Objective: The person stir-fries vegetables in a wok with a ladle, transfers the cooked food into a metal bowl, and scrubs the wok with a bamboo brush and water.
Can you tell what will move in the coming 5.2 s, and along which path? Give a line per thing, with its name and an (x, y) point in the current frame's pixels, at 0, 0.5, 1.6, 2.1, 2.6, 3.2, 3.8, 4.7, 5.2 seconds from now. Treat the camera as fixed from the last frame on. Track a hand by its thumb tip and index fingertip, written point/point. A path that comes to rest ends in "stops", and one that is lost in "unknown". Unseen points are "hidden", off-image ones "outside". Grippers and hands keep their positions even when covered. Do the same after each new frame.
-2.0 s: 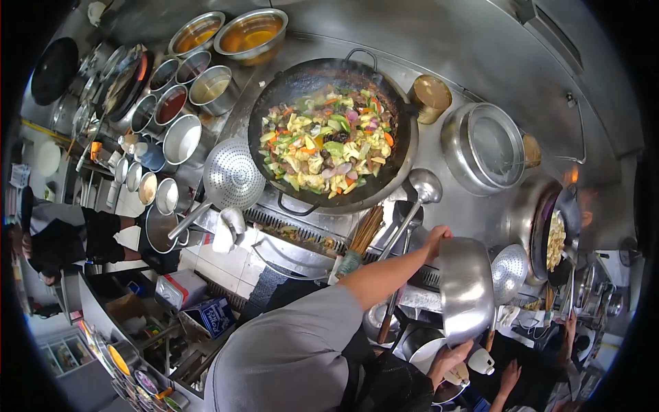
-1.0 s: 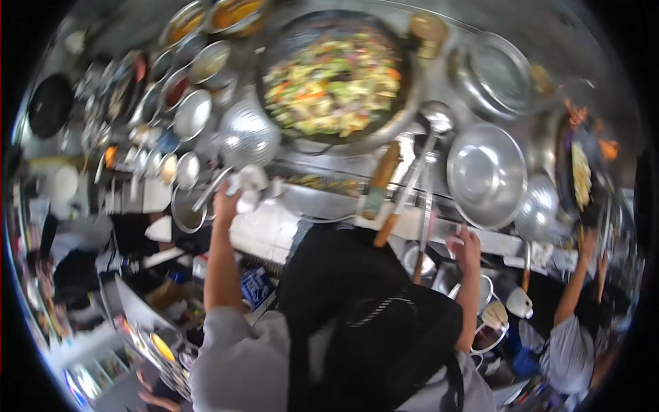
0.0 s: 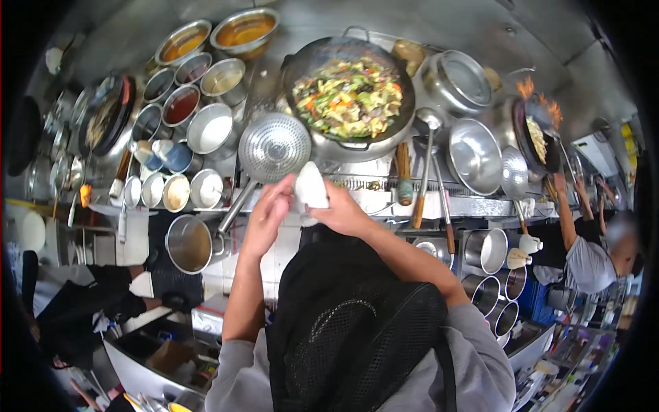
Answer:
white cloth: (311, 191) (372, 238) (386, 229) (398, 235) (384, 207) (342, 143) (343, 146) (346, 145) (291, 197)
steel ladle with wooden handle: (425, 165) (425, 165) (425, 165) (425, 165) (425, 165) (437, 154) (405, 114) (419, 112) (429, 129)
left hand: (282, 192)/(291, 178) (347, 246)/(351, 232) (375, 241)/(377, 224) (386, 225)/(376, 204) (359, 177)/(390, 176) (344, 130)/(336, 138) (350, 139)/(346, 136) (353, 138)/(349, 136) (297, 192)/(288, 186)
right hand: (306, 209)/(307, 185) (397, 254)/(385, 225) (405, 231)/(404, 209) (420, 230)/(412, 225) (428, 184)/(423, 167) (432, 186)/(440, 179) (412, 134)/(421, 143) (432, 110)/(444, 118) (440, 127)/(453, 135)

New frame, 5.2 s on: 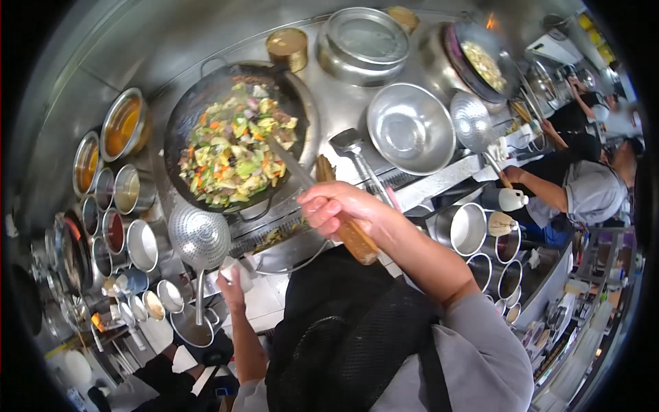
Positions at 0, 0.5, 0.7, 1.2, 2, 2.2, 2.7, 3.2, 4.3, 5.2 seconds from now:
large steel mixing bowl: (411, 129) (411, 129) (411, 129) (411, 129) (402, 134) (392, 138) stops
white cloth: (234, 273) (233, 275) (233, 275) (233, 275) (233, 275) (233, 275) (233, 275) (233, 275) (220, 273) (244, 215)
steel ladle with wooden handle: (304, 180) (322, 173) (322, 167) (335, 168) (337, 168) (343, 172) (365, 176) (443, 185) (406, 186) (272, 121)
left hand: (235, 269)/(226, 264) (361, 234)/(361, 220) (404, 208)/(409, 185) (392, 208)/(383, 185) (382, 159)/(375, 157) (377, 171)/(369, 170) (353, 208)/(342, 203) (262, 246)/(249, 241) (216, 266)/(217, 258) (240, 207)/(243, 203)
right hand: (302, 195)/(323, 198) (313, 192)/(336, 194) (312, 194)/(328, 195) (323, 190)/(341, 195) (336, 199)/(357, 203) (341, 202)/(363, 209) (369, 204)/(390, 207) (447, 217)/(451, 217) (410, 225)/(417, 215) (308, 154)/(316, 140)

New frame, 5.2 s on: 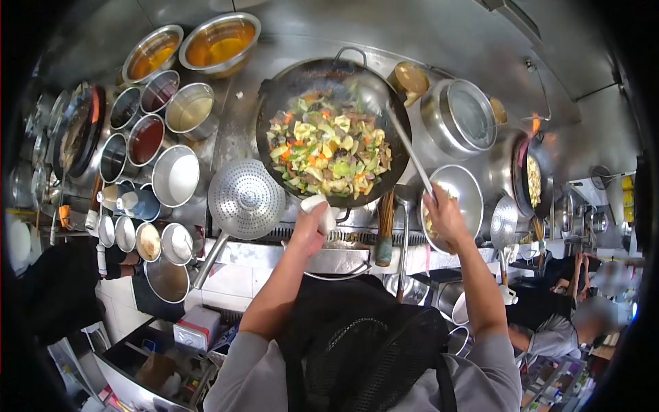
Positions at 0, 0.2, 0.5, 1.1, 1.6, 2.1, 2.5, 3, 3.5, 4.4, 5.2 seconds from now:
steel ladle with wooden handle: (411, 154) (399, 169) (377, 190) (423, 207) (477, 244) (459, 258) (474, 264) (415, 159) (408, 154) (429, 216) (462, 265)
black wok with vegetables: (334, 133) (332, 132) (333, 133) (336, 134) (344, 137) (345, 138) (346, 138) (335, 134) (333, 133) (341, 137) (346, 137)
right hand: (424, 199)/(430, 189) (405, 202)/(415, 204) (385, 201)/(391, 214) (429, 229)/(440, 237) (486, 281)/(491, 286) (450, 294)/(457, 290) (460, 291)/(454, 289) (417, 197)/(422, 179) (416, 189)/(420, 182) (435, 236)/(426, 232) (451, 295)/(454, 287)

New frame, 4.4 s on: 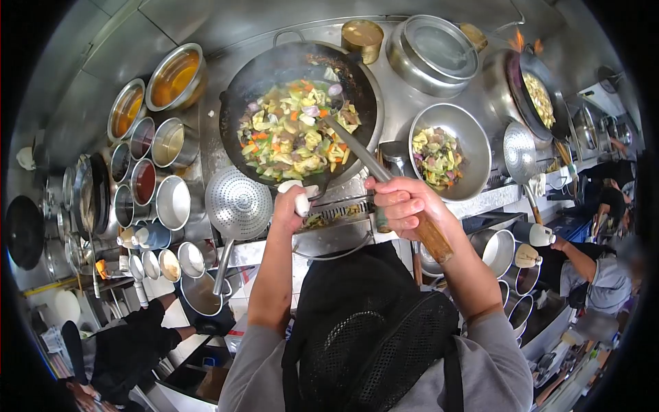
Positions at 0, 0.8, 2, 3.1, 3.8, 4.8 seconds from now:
steel ladle with wooden handle: (371, 165) (470, 211) (336, 129) (337, 152) (426, 187) (479, 208)
right hand: (385, 186)/(374, 184) (464, 249)/(468, 239) (378, 153)/(366, 128) (357, 174)/(347, 173) (459, 232)/(438, 223) (462, 251)/(474, 234)

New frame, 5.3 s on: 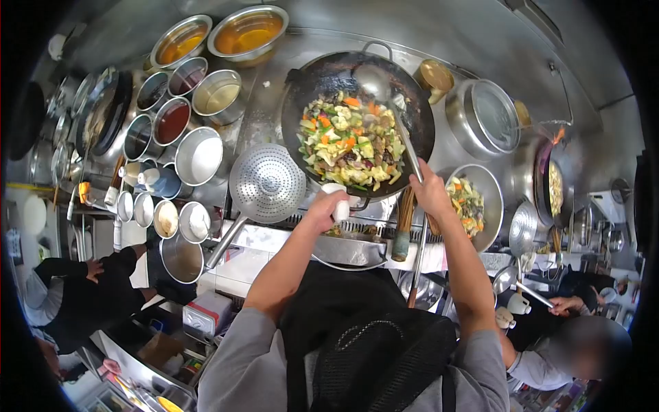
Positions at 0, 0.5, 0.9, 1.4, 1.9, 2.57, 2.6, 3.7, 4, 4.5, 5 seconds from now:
steel ladle with wooden handle: (408, 146) (432, 165) (389, 174) (410, 195) (432, 213) (478, 267) (477, 268) (416, 173) (418, 175) (400, 194) (471, 237)
black wok with vegetables: (358, 125) (353, 123) (354, 123) (351, 128) (360, 125) (374, 132) (372, 132) (358, 127) (357, 127) (362, 127) (370, 130)
right hand: (414, 174)/(419, 154) (442, 205)/(448, 189) (408, 199)/(395, 196) (439, 215)/(446, 228) (450, 231)/(427, 220) (465, 296)/(479, 280) (467, 297)/(482, 281) (432, 214)/(434, 186) (427, 208)/(431, 187) (413, 208)/(396, 198) (481, 273)/(466, 253)

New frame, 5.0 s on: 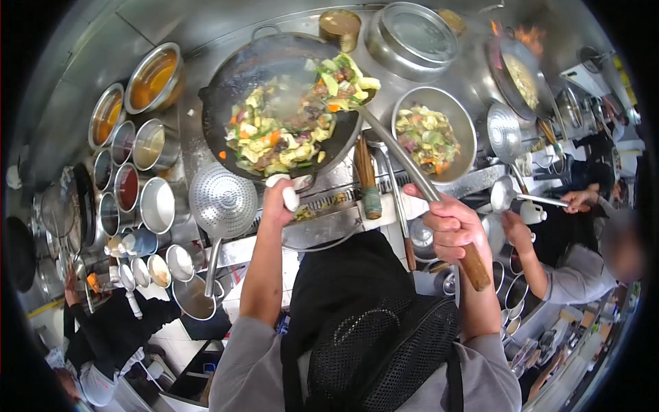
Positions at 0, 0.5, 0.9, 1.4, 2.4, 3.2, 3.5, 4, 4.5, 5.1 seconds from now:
white cloth: (287, 191) (287, 190) (287, 191) (289, 227) (311, 227) (344, 182) (341, 188) (359, 196) (374, 180) (366, 159)
steel ladle with wooden handle: (407, 168) (460, 202) (460, 182) (341, 137) (390, 197) (478, 196) (486, 192) (453, 138) (464, 174) (478, 188)
black wok with vegetables: (281, 108) (285, 110) (281, 110) (277, 131) (303, 124) (350, 95) (351, 97) (375, 99) (390, 87) (375, 74)
left hand: (290, 182)/(291, 175) (290, 177)/(293, 173) (292, 182)/(291, 176) (294, 219)/(292, 209) (317, 217)/(317, 206) (345, 170)/(345, 169) (343, 175)/(346, 174) (366, 187)/(367, 179) (382, 170)/(380, 164) (371, 148)/(367, 141)
right hand: (439, 205)/(411, 189) (457, 234)/(470, 210) (447, 235)/(460, 213) (367, 169)/(364, 144) (422, 232)/(399, 218) (475, 240)/(477, 218) (478, 238)/(494, 214) (458, 178)/(461, 160) (490, 205)/(468, 196) (480, 229)/(489, 207)

